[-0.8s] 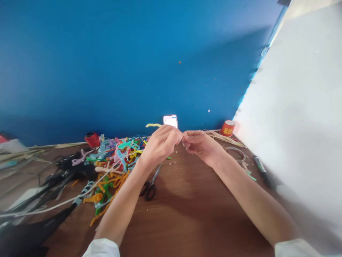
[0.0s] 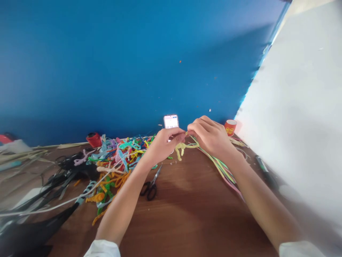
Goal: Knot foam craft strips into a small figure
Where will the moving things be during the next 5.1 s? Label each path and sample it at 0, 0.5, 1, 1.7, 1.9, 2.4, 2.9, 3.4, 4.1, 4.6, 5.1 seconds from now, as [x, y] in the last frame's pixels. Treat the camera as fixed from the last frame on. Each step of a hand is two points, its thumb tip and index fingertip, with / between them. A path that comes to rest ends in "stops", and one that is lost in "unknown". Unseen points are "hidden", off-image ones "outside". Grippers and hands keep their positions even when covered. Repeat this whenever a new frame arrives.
yellow pipe-cleaner figure: [181, 146] [184, 150] [187, 147] [177, 158] [178, 159] [182, 157] [182, 150] [165, 142] [175, 165] [176, 160] [181, 151]
left hand: [188, 135]/[188, 141] [183, 137]/[183, 144] [183, 132]/[183, 139] [187, 138]/[182, 145] [189, 140]/[183, 145] [182, 136]/[179, 144] [183, 133]/[183, 138] [183, 133]/[177, 140] [183, 139]/[179, 148] [180, 136]/[177, 143] [183, 134]/[182, 137]
right hand: [194, 129]/[190, 135] [190, 133]/[192, 140] [186, 130]/[192, 138] [193, 137]/[189, 141] [191, 138]/[194, 146] [185, 134]/[192, 141] [186, 131]/[187, 136] [191, 134]/[185, 136] [188, 138]/[193, 146] [183, 136]/[188, 141] [190, 132]/[187, 135]

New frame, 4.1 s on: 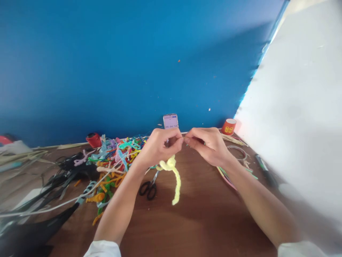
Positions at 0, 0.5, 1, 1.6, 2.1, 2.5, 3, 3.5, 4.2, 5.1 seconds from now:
yellow pipe-cleaner figure: [172, 166] [174, 160] [178, 152] [179, 154] [183, 152] [188, 142] [182, 139] [179, 139] [178, 133] [186, 137]
left hand: [180, 140]/[176, 148] [178, 136]/[174, 144] [180, 134]/[179, 138] [184, 138]/[182, 140] [182, 131]/[180, 131] [188, 131]/[182, 122] [187, 134]/[181, 138] [178, 136]/[172, 141] [179, 135]/[177, 139] [180, 138]/[184, 137]
right hand: [185, 139]/[191, 147] [180, 137]/[186, 141] [187, 133]/[184, 136] [194, 135]/[189, 139] [184, 127]/[188, 134] [195, 119]/[195, 123] [193, 126]/[196, 128] [186, 131]/[194, 137] [186, 129]/[197, 139] [184, 133]/[190, 138]

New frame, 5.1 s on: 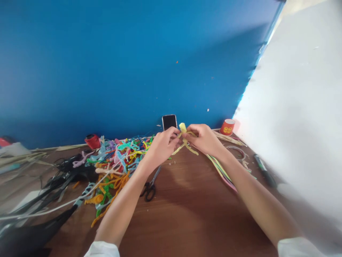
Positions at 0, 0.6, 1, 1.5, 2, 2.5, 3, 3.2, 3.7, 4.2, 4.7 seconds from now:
yellow pipe-cleaner figure: [184, 137] [185, 138] [188, 132] [180, 131] [165, 122] [157, 120] [157, 125] [156, 127] [136, 145] stops
left hand: [178, 138]/[182, 137] [171, 133]/[171, 139] [178, 135]/[176, 140] [183, 134]/[184, 141] [168, 125]/[169, 132] [162, 122]/[163, 130] [160, 128]/[157, 136] [156, 130]/[153, 138] [131, 130]/[126, 128] [163, 140]/[158, 142] [178, 148]/[172, 152]
right hand: [182, 133]/[188, 139] [179, 134]/[188, 139] [185, 129]/[189, 133] [183, 128]/[181, 132] [171, 139]/[176, 132] [170, 141]/[174, 135] [171, 140]/[174, 136] [171, 140]/[174, 136] [179, 135]/[181, 130] [200, 138]/[203, 136] [202, 142]/[203, 139]

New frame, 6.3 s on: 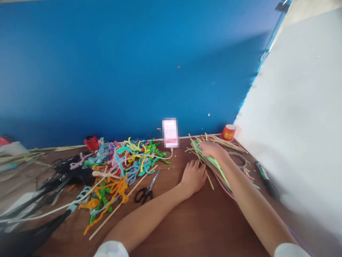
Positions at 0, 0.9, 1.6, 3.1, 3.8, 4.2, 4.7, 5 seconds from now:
mint green pipe cleaner with bent tip: hidden hidden hidden hidden hidden [207, 127] [198, 167] [192, 171]
mint green pipe cleaner: hidden [219, 160] [210, 146] [176, 146] [178, 163] [192, 172] [188, 183] [179, 186]
mint green pipe cleaner: hidden [221, 162] [213, 148] [174, 146] [181, 165] [177, 173] [185, 177] [188, 183]
mint green pipe cleaner: hidden [223, 163] [214, 150] [177, 149] [183, 166] [184, 173] [188, 180] [195, 190]
yellow pipe cleaner: [201, 162] [200, 159] [207, 167] [213, 168] [213, 168] [214, 155] [211, 167] [211, 167]
left hand: [205, 171]/[204, 168] [204, 171]/[203, 164] [200, 156]/[200, 153] [179, 133]/[181, 139] [186, 156]/[182, 156] [185, 160]/[186, 162] [191, 168]/[192, 169] [187, 168]/[190, 168]
right hand: [199, 155]/[200, 152] [207, 147]/[208, 147] [204, 138]/[208, 140] [196, 153]/[198, 154] [197, 148]/[200, 149] [205, 128]/[207, 124] [194, 161]/[195, 159] [189, 168]/[191, 166]

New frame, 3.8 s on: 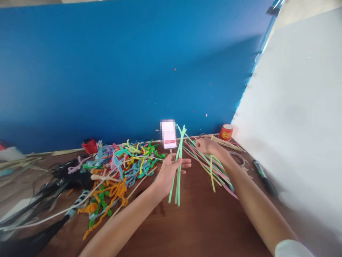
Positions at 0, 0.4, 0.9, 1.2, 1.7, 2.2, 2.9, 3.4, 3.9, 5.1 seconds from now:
mint green pipe cleaner with bent tip: hidden [204, 128] [196, 168] [191, 171] [195, 172] [206, 161] [180, 151] [180, 152] [170, 136] [171, 141]
mint green pipe cleaner: [176, 164] [190, 173] [187, 184] [178, 187] [191, 177] [174, 165] [169, 159] [173, 173] [178, 137] [179, 144]
mint green pipe cleaner: [179, 166] [176, 174] [183, 178] [186, 184] [185, 185] [185, 167] [191, 182] stops
mint green pipe cleaner: [180, 167] [181, 174] [185, 181] [191, 190] stops
yellow pipe cleaner: [211, 168] [212, 155] [208, 169] stops
left hand: [184, 157]/[180, 157] [183, 161]/[184, 163] [189, 169]/[190, 169] [185, 169]/[188, 169] [188, 181]/[191, 179] [185, 163]/[185, 160] [180, 153]/[180, 154] [195, 163]/[189, 168] [181, 136]/[182, 140] [184, 141]/[179, 145]
right hand: [195, 149]/[198, 150] [203, 129]/[204, 125] [192, 162]/[193, 160] [187, 168]/[190, 167] [192, 169]/[196, 167] [205, 154]/[212, 156] [174, 146]/[179, 152] [177, 154]/[186, 159] [193, 134]/[188, 131] [183, 139]/[181, 140]

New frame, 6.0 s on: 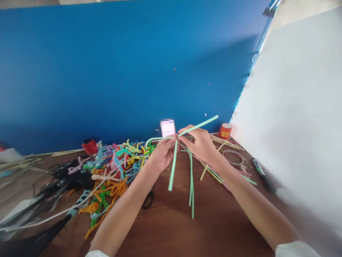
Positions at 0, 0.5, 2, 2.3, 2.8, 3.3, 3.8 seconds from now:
mint green pipe cleaner: [178, 136] [177, 144] [180, 134] [182, 138] [180, 134] [182, 136] [183, 136]
left hand: [182, 138]/[178, 138] [181, 141]/[177, 143] [186, 139]/[183, 149] [186, 141]/[184, 147] [181, 138]/[178, 145] [179, 139]/[180, 140] [179, 139]/[181, 142]
right hand: [181, 137]/[177, 136] [181, 143]/[173, 142] [183, 138]/[185, 143] [187, 142]/[184, 144] [186, 139]/[183, 143] [181, 138]/[183, 145] [185, 140]/[183, 144]

